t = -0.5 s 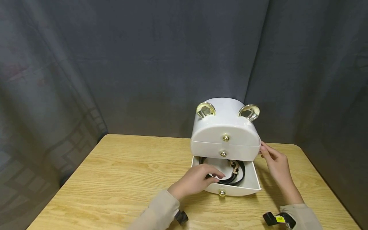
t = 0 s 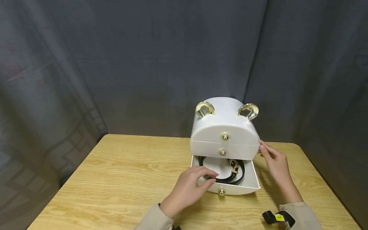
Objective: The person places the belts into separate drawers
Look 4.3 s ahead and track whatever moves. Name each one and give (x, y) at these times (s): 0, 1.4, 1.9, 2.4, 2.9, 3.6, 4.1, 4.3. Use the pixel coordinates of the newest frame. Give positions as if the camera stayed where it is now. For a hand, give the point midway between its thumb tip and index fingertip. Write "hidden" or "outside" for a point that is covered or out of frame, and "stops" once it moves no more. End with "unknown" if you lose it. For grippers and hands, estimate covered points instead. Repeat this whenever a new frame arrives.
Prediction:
white drawer with gold knob: (225, 181) (224, 181) (225, 180) (225, 177) (224, 176) (225, 170) stops
left hand: (220, 180) (225, 195) (226, 192) (226, 188) (226, 184) (225, 176) stops

